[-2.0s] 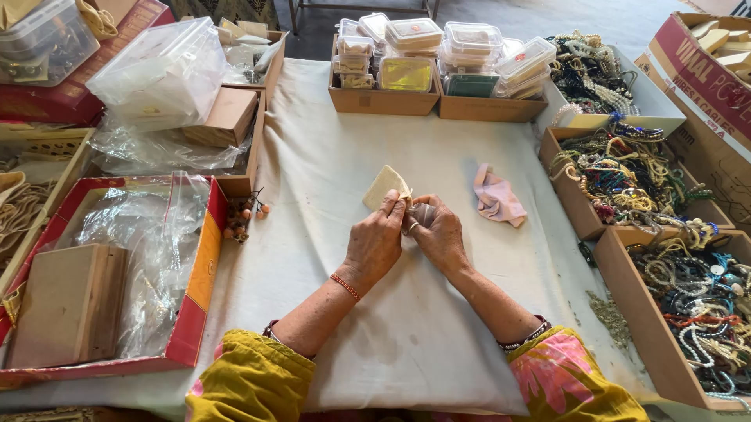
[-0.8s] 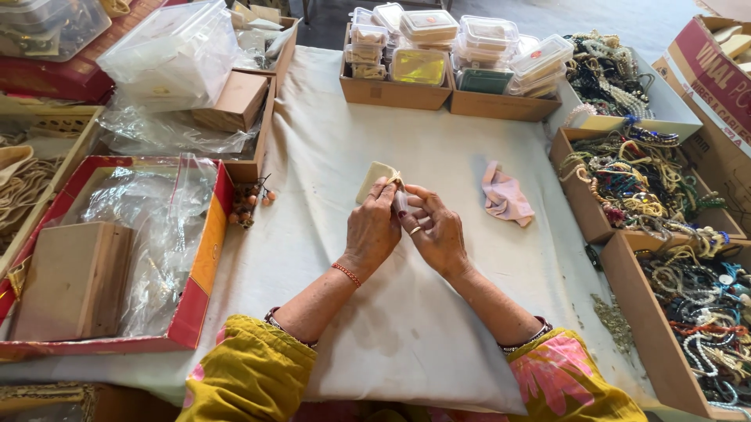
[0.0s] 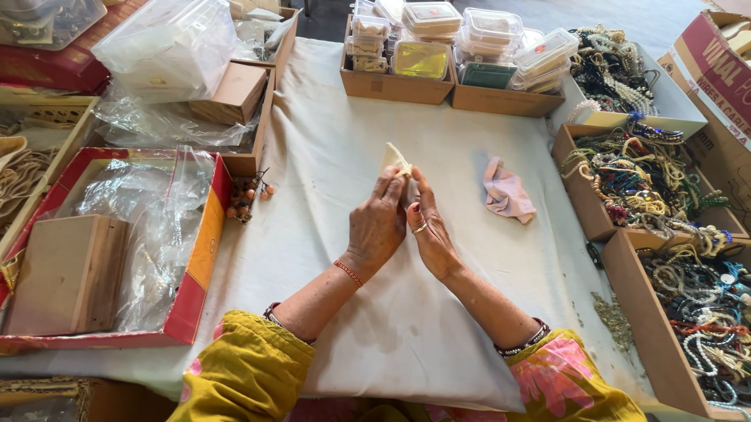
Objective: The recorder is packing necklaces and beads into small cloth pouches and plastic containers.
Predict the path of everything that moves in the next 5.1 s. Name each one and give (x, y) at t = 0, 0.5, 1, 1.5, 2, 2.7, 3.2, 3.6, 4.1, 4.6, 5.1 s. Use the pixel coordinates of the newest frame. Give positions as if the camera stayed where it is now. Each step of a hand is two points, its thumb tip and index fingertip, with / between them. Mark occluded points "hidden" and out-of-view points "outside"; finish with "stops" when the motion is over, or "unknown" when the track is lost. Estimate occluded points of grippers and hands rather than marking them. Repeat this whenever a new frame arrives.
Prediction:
cream cloth drawstring pouch: (395, 162) (381, 170) (387, 179) (370, 158) (395, 166) (396, 170) (390, 176) (394, 179) (395, 185) stops
small clear plastic packet: (401, 193) (402, 190) (415, 200) (380, 190) (395, 193) (415, 197) hidden hidden hidden hidden hidden
left hand: (402, 202)/(401, 174) (399, 206)/(392, 174) (404, 215)/(406, 186) (372, 185)/(363, 151) (391, 200)/(395, 173) (397, 206)/(408, 181) (399, 212)/(414, 188) (399, 208)/(408, 188) (409, 220)/(421, 188) (406, 217)/(415, 183) (409, 221)/(421, 189)
right hand: (414, 206)/(417, 167) (405, 211)/(420, 175) (411, 218)/(423, 172) (416, 204)/(435, 173) (409, 204)/(408, 188) (408, 210)/(405, 193) (408, 210)/(402, 197) (411, 207)/(407, 197) (415, 206)/(412, 188) (411, 214)/(405, 200) (414, 215)/(411, 205)

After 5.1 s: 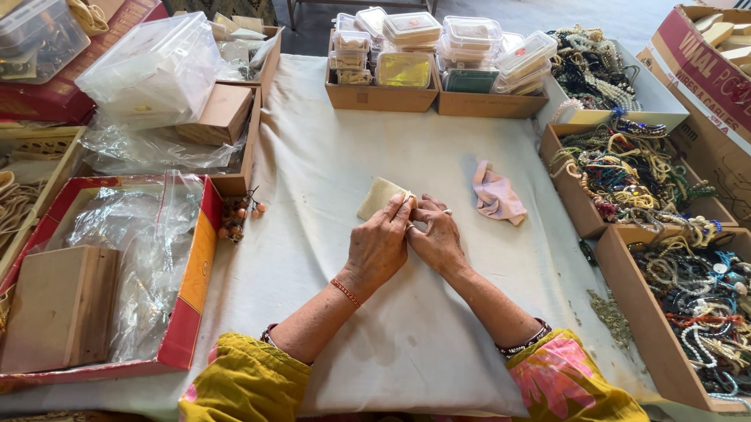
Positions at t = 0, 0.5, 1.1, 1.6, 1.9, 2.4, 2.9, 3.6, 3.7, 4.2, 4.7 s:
cream cloth drawstring pouch: (384, 198) (382, 205) (406, 189) (393, 193) (391, 197) (399, 189) (390, 199) (395, 195) (395, 195) (391, 180) (418, 179)
left hand: (401, 229)/(410, 196) (406, 240)/(420, 204) (394, 202)/(357, 167) (379, 192)/(378, 190) (406, 217)/(395, 197) (403, 207)/(361, 179) (400, 213)/(398, 218) (394, 211)/(392, 218) (394, 210)/(390, 216) (409, 219)/(401, 215) (411, 211)/(395, 204)
right hand: (406, 222)/(403, 212) (407, 221)/(407, 207) (430, 203)/(414, 189) (429, 197)/(414, 194) (415, 207)/(400, 200) (425, 199)/(424, 190) (412, 214)/(408, 204) (409, 212)/(414, 209) (408, 213)/(412, 211) (419, 208)/(398, 213) (445, 188)/(426, 189)

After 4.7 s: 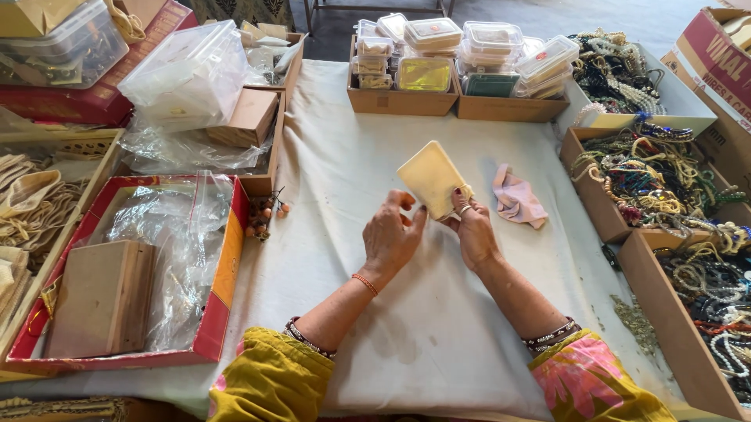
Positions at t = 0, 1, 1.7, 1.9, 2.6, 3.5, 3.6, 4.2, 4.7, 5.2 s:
cream cloth drawstring pouch: (433, 179) (414, 191) (419, 197) (419, 198) (424, 195) (418, 203) (416, 201) (425, 218) (424, 217) (424, 224)
left hand: (425, 210)/(410, 203) (431, 217)/(425, 229) (427, 216)/(423, 232) (427, 223)/(420, 235) (403, 202)/(404, 204) (408, 194)/(413, 183) (404, 188)/(413, 184) (410, 205)/(414, 206) (405, 203)/(403, 193) (404, 201)/(408, 178)
right hand: (459, 189)/(440, 190) (419, 216)/(424, 198) (425, 210)/(421, 208) (430, 208)/(418, 207) (443, 213)/(448, 179) (458, 185)/(448, 181) (455, 185)/(438, 189) (456, 187)/(437, 192) (444, 201)/(444, 189) (436, 203)/(428, 193)

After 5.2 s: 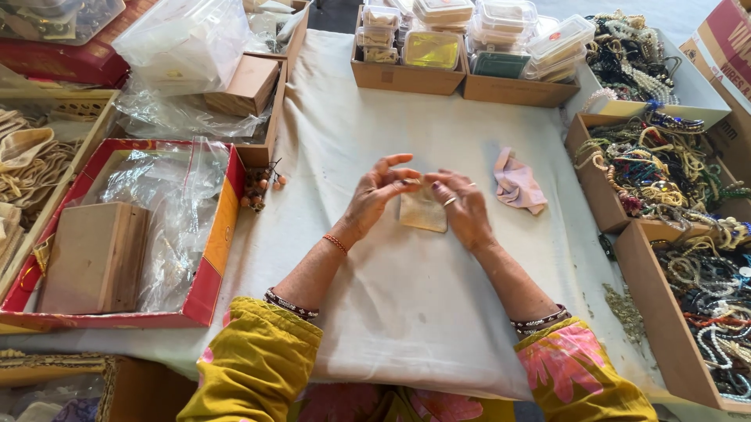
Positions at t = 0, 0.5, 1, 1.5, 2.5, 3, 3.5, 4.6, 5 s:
left hand: (404, 181)/(410, 158) (403, 193)/(411, 187) (420, 212)/(417, 192) (420, 208)/(420, 173) (412, 199)/(412, 174) (388, 192)/(388, 167) (387, 195)/(382, 171) (367, 381)/(373, 318) (99, 371)/(54, 348)
right hand: (438, 186)/(429, 175) (452, 188)/(445, 180) (452, 180)/(456, 178) (438, 197)/(430, 182) (450, 198)/(434, 190) (444, 189)/(439, 176) (433, 184)/(439, 169) stops

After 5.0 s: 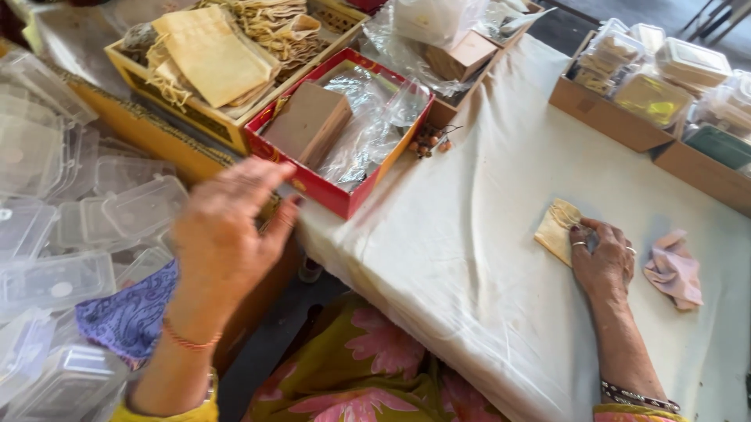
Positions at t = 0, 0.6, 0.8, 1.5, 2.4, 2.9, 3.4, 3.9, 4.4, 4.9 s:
pink wiping cloth: (674, 270) (674, 270) (674, 270) (674, 270) (674, 270) (674, 270) (692, 270) (630, 225) (560, 204) (617, 233)
small clear plastic lidded container: (146, 206) (157, 199) (160, 194) (478, 151) (582, 218) (593, 211) (592, 239) (585, 237) (600, 250) (590, 244)
left hand: (297, 199)/(286, 165) (174, 203)/(147, 177) (176, 213)/(149, 188) (478, 155)/(488, 72) (570, 214)/(574, 163) (576, 227)/(584, 187) (584, 232)/(583, 207) (577, 236)/(586, 217) (569, 260)/(593, 235) (579, 262)/(591, 217)
right hand: (576, 231)/(585, 221) (574, 231)/(582, 220) (574, 235)/(582, 223) (580, 242)/(589, 225) (620, 243)/(628, 231) (621, 245)/(638, 228) (680, 268)/(687, 262) (623, 234)/(627, 220) (535, 246)/(551, 207) (652, 237)/(645, 235)

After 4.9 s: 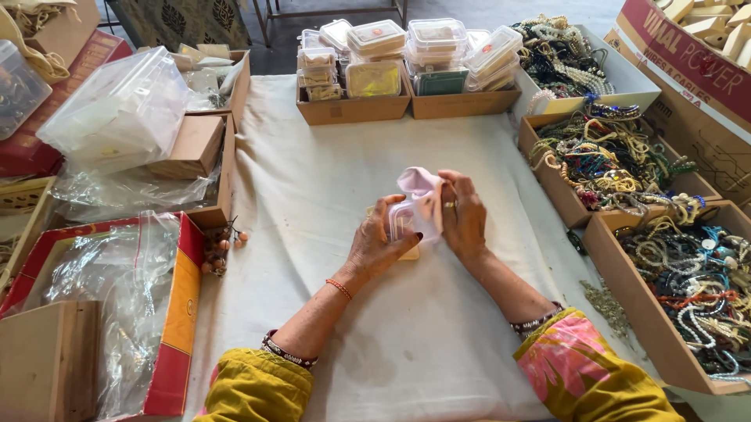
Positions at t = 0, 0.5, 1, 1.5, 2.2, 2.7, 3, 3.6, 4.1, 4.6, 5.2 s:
pink wiping cloth: (424, 195) (436, 193) (408, 213) (454, 204) (432, 186) (416, 219) (433, 191) (406, 195) (445, 190) (430, 201) (395, 204)
small clear plastic lidded container: (413, 219) (417, 221) (408, 226) (412, 206) (416, 231) (364, 207) (400, 212) (401, 226) (415, 226) (406, 219) (409, 238)
left hand: (418, 237)/(400, 197) (421, 238)/(405, 198) (421, 243)/(389, 178) (412, 220)/(392, 190) (424, 226)/(411, 191) (350, 192)/(335, 186) (374, 197)/(358, 194) (408, 218)/(395, 199) (389, 208)/(394, 198) (391, 210)/(377, 204) (414, 242)/(410, 223)
right hand: (443, 182)/(440, 180) (441, 187)/(437, 185) (415, 213)/(415, 200) (460, 180)/(444, 193) (452, 190)/(426, 187) (420, 199)/(404, 209) (426, 195)/(421, 191) (411, 214)/(412, 195) (452, 192)/(443, 184) (440, 192)/(426, 190) (399, 227)/(394, 212)

